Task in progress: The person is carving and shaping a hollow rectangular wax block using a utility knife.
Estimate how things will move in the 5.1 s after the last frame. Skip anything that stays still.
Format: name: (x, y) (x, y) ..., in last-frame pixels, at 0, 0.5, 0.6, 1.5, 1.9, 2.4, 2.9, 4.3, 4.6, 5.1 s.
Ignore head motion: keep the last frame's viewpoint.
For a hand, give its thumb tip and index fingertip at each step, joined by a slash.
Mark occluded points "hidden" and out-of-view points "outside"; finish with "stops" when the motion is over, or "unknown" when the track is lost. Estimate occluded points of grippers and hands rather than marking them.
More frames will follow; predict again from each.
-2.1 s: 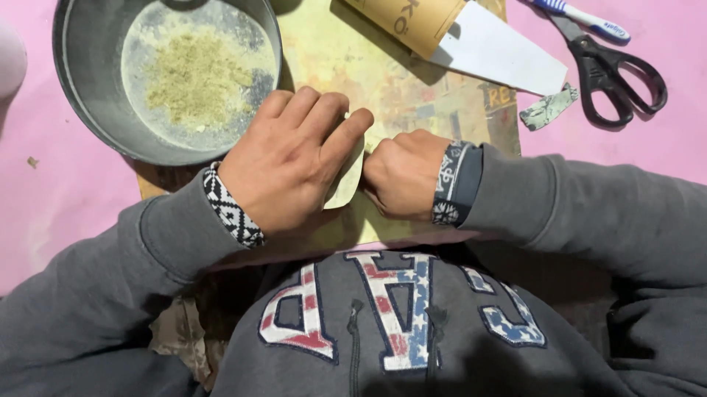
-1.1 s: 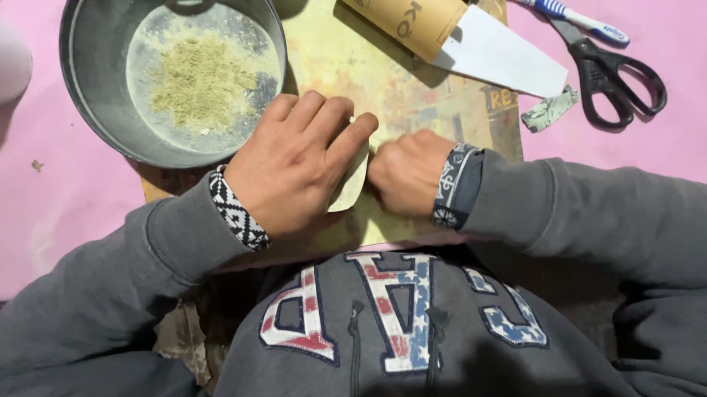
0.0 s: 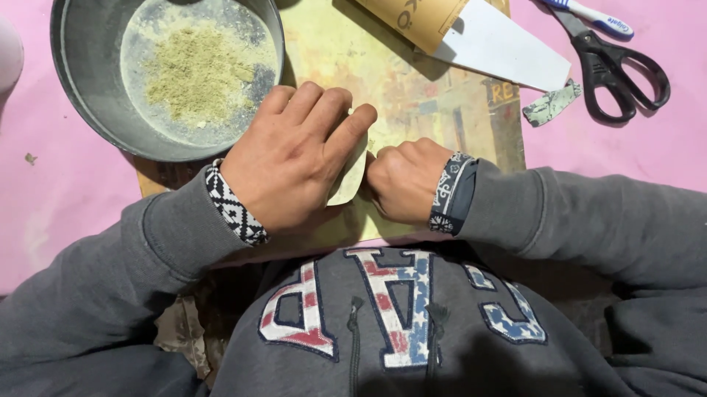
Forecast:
pale green hollow wax block: (347, 172) (345, 172) (345, 173) (348, 173) (346, 174) (346, 175) (349, 174) (348, 175) (347, 178) (236, 53)
red and black utility knife: hidden hidden hidden hidden hidden (371, 181) (372, 181) hidden hidden (300, 104)
left hand: (344, 157)/(369, 106) (341, 157)/(368, 105) (344, 164)/(368, 106) (347, 162)/(371, 111) (345, 158)/(369, 107) (346, 162)/(369, 108) (348, 163)/(371, 110) (343, 160)/(369, 109) (351, 212)/(371, 111) (244, 128)/(256, 82)
right hand: (375, 188)/(388, 183) (375, 167)/(388, 153) (381, 186)/(390, 177) (381, 176)/(394, 167) (385, 178)/(393, 161) (379, 187)/(390, 182) (384, 189)/(396, 181) (383, 188)/(388, 184) (390, 187)/(396, 180) (329, 106)/(329, 91)

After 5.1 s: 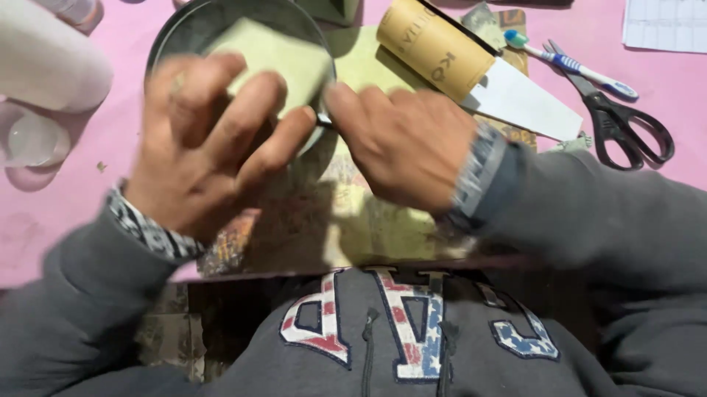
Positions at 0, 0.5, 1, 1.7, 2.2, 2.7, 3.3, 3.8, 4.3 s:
pale green hollow wax block: (276, 72) (212, 11) (222, 45) (313, 143) (350, 180) (337, 157) (341, 143) (364, 181) (359, 175)
red and black utility knife: (326, 119) (407, 72) (322, 73) (436, 168) (427, 205) (421, 202) (453, 196) (417, 192) (406, 194)
left hand: (275, 138)/(293, 97) (222, 66)/(253, 56) (212, 79)/(201, 31) (303, 178)/(307, 99) (340, 171)/(373, 136) (283, 177)/(368, 120) (298, 169)/(388, 94) (323, 205)/(405, 137) (325, 202)/(399, 136)
right hand: (353, 122)/(353, 108) (331, 83)/(312, 67) (330, 82)/(335, 62) (462, 185)/(448, 175) (440, 243)/(426, 194) (465, 236)/(431, 191) (476, 223)/(457, 182) (439, 211)/(411, 169) (420, 227)/(404, 177)

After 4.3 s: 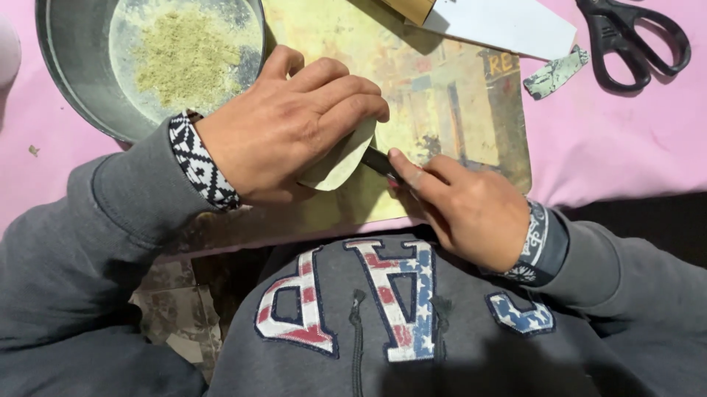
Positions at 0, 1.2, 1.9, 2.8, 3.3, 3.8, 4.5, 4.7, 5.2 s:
pale green hollow wax block: (339, 157) (354, 160) (339, 108) (336, 95) (335, 89) stops
red and black utility knife: (393, 173) (402, 173) (375, 155) (372, 157) (369, 146) (362, 159) (362, 156) (382, 136) (367, 142)
left hand: (307, 188)/(378, 110) (339, 146)/(382, 98) (305, 131)/(381, 58) (301, 121)/(382, 54) (290, 119)/(383, 48) (294, 115)/(384, 52) (291, 115)/(383, 46) (294, 115)/(383, 48) (293, 111)/(380, 41)
right hand: (410, 207)/(389, 154) (414, 203)/(401, 151) (386, 178)/(378, 138) (384, 183)/(375, 131) (381, 173)/(374, 124) (376, 185)/(365, 140) (376, 182)/(368, 133) (394, 154)/(383, 109) (375, 164)/(370, 122)

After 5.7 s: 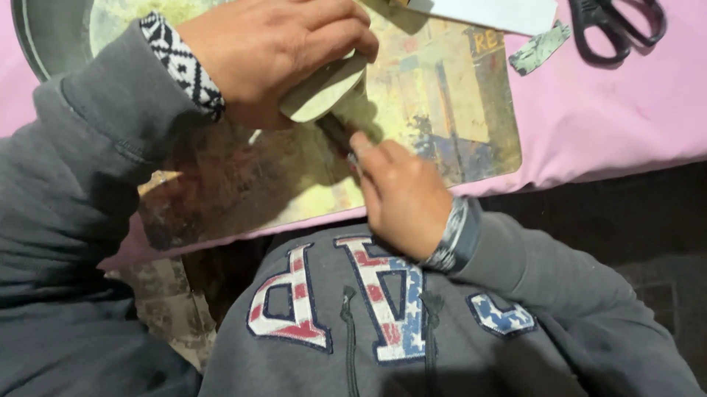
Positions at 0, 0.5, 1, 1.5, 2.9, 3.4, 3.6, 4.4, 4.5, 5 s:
pale green hollow wax block: (324, 89) (324, 93) (327, 96) (328, 96) (327, 96) (327, 96) (327, 97) (329, 100) (330, 104) (221, 14)
red and black utility knife: (350, 153) (357, 151) (366, 145) (369, 144) (351, 159) (358, 160) (360, 170) (354, 164) (362, 159) (316, 67)
left hand: (285, 117)/(367, 48) (286, 119)/(368, 51) (283, 120)/(372, 49) (289, 122)/(372, 53) (280, 119)/(375, 45) (287, 117)/(371, 48) (287, 117)/(372, 51) (290, 118)/(372, 55) (296, 117)/(372, 59) (215, 91)/(235, 34)
right hand: (364, 175)/(355, 136) (370, 167)/(360, 128) (378, 165)/(369, 123) (380, 166)/(374, 119) (366, 190)/(356, 143) (374, 190)/(362, 136) (380, 199)/(363, 147) (370, 184)/(357, 143) (378, 176)/(360, 135) (337, 89)/(279, 56)

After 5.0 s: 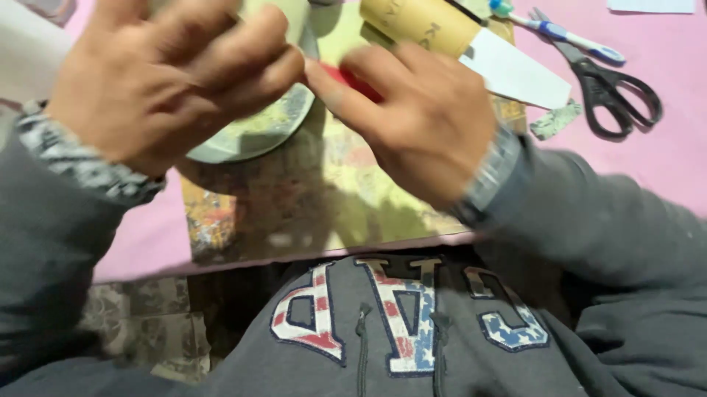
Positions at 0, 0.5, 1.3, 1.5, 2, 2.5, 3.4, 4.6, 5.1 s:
pale green hollow wax block: (271, 28) (188, 15) (250, 91) (315, 116) (376, 122) (378, 129) (360, 86) (372, 94) (370, 90)
red and black utility knife: (348, 81) (298, 59) (484, 116) (511, 153) (462, 189) (438, 189) (395, 153) (397, 150) (397, 145)
left hand: (255, 96)/(282, 46) (168, 51)/(203, 28) (239, 149)/(186, 28) (280, 164)/(284, 67) (368, 109)/(409, 70) (378, 113)/(432, 85) (337, 115)/(406, 55) (331, 118)/(417, 62) (336, 117)/(416, 58)
right hand: (365, 102)/(317, 68) (341, 76)/(299, 56) (511, 141)/(516, 105) (548, 174)/(551, 142) (486, 205)/(480, 175) (456, 221)/(442, 174) (403, 166)/(397, 135) (404, 160)/(397, 135) (406, 153)/(398, 128)

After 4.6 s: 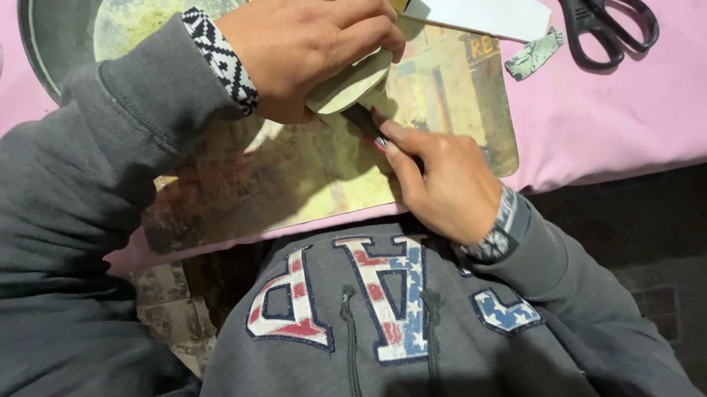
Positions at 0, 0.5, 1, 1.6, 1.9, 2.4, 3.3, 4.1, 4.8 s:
pale green hollow wax block: (350, 83) (348, 78) (348, 83) (345, 75) (341, 69) (349, 77) (347, 75) stops
red and black utility knife: (381, 140) (381, 134) (389, 146) (381, 143) (378, 141) (376, 137) (381, 147) (393, 132) (392, 123)
left hand: (310, 110)/(395, 45) (315, 109)/(394, 40) (314, 109)/(393, 40) (311, 110)/(391, 33) (320, 108)/(396, 34) (316, 112)/(398, 38) (314, 106)/(395, 36) (313, 115)/(396, 36) (314, 112)/(395, 30)
right hand: (389, 150)/(381, 124) (391, 143)/(381, 117) (403, 157)/(388, 127) (396, 155)/(379, 122) (395, 155)/(378, 121) (387, 148)/(378, 125) (399, 163)/(381, 130) (406, 147)/(393, 108) (400, 142)/(394, 102)

